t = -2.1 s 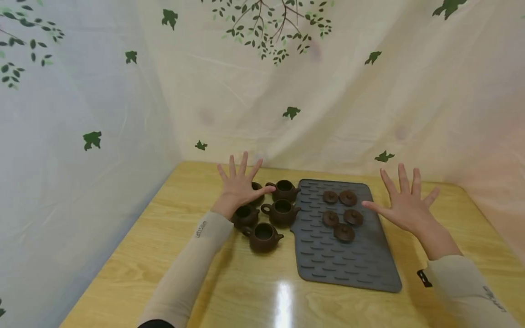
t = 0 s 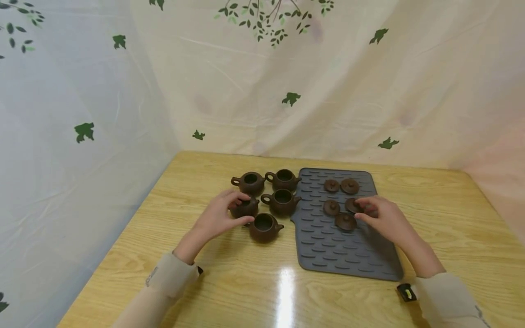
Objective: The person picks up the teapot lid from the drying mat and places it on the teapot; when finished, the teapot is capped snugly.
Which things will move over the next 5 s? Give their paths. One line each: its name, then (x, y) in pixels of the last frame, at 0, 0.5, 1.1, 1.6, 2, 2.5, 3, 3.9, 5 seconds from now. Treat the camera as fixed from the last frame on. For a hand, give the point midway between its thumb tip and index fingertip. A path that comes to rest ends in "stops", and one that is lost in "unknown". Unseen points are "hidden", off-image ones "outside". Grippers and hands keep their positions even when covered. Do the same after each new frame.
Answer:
round brown clay teapot lid: (345, 221) (345, 221) (344, 222) (344, 222) (338, 223) (330, 222) (321, 218) (296, 214) (264, 221)
left hand: (252, 210) (252, 220) stops
right hand: (355, 208) (351, 218) (347, 219) (346, 219) (340, 219) (333, 218) (322, 215) (297, 212) (264, 218)

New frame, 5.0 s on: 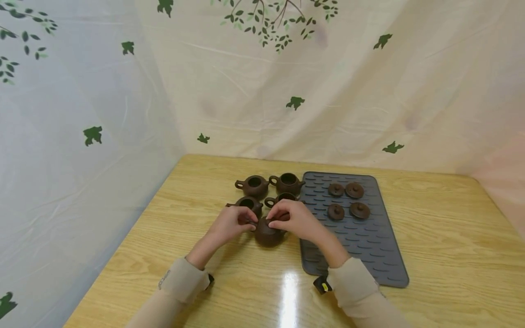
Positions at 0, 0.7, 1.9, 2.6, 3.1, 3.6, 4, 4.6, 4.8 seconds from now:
round brown clay teapot lid: (336, 211) (336, 211) (336, 211) (336, 211) (336, 212) (332, 212) (328, 209) (317, 204) (313, 204)
left hand: (257, 225) (254, 217) (241, 204) stops
right hand: (268, 221) (276, 218) (324, 203) (339, 204) (339, 211) (337, 210) (332, 207) (321, 203) (317, 201)

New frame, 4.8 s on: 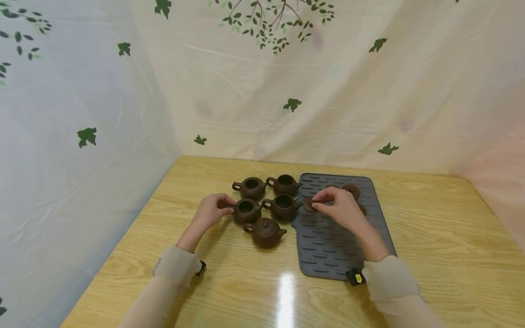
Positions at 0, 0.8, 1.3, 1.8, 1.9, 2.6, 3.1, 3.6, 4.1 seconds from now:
round brown clay teapot lid: (310, 205) (276, 201) (258, 201) (248, 202) (248, 204) stops
left hand: (235, 207) (236, 207) (237, 208) (237, 208) (237, 208) (237, 208) (237, 208) (245, 197) (264, 194)
right hand: (314, 202) (279, 200) (261, 200) (251, 201) (250, 201) (247, 204) (248, 204) (259, 195) (283, 190)

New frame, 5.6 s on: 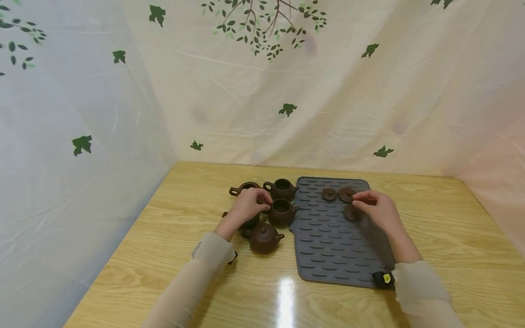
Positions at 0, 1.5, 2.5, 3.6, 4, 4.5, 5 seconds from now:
round brown clay teapot lid: (353, 213) (342, 210) (312, 202) (281, 204) stops
left hand: (272, 205) (272, 204) (271, 205) (271, 205) (271, 205) (258, 194) (244, 187)
right hand: (354, 199) (343, 205) (315, 199) (284, 199) (281, 203) (287, 198) (308, 190)

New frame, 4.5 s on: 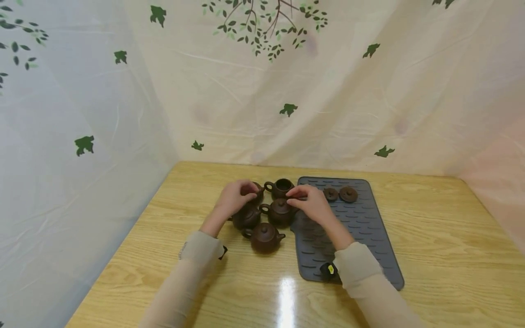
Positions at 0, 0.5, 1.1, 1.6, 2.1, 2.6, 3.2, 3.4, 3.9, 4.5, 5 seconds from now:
round brown clay teapot lid: (331, 194) (331, 194) (331, 194) (328, 193) (327, 194) (314, 186) (286, 180) (276, 180) (255, 184) (251, 190) (254, 189)
left hand: (258, 193) (245, 186) stops
right hand: (288, 198) (309, 190) (331, 187) (330, 190) (329, 191) (316, 184) (289, 178) (279, 178) (257, 181) (252, 186) (258, 180)

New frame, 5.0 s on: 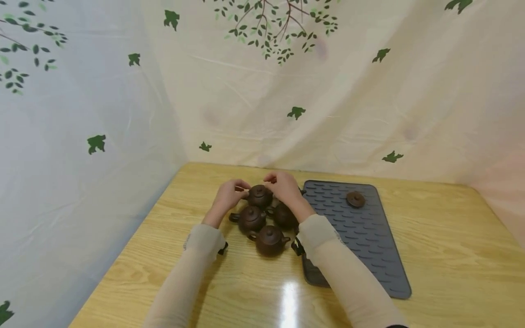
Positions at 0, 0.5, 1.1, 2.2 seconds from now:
left hand: (251, 190) (269, 181) (283, 186) (284, 188)
right hand: (265, 183) (302, 178) (353, 185) (350, 192)

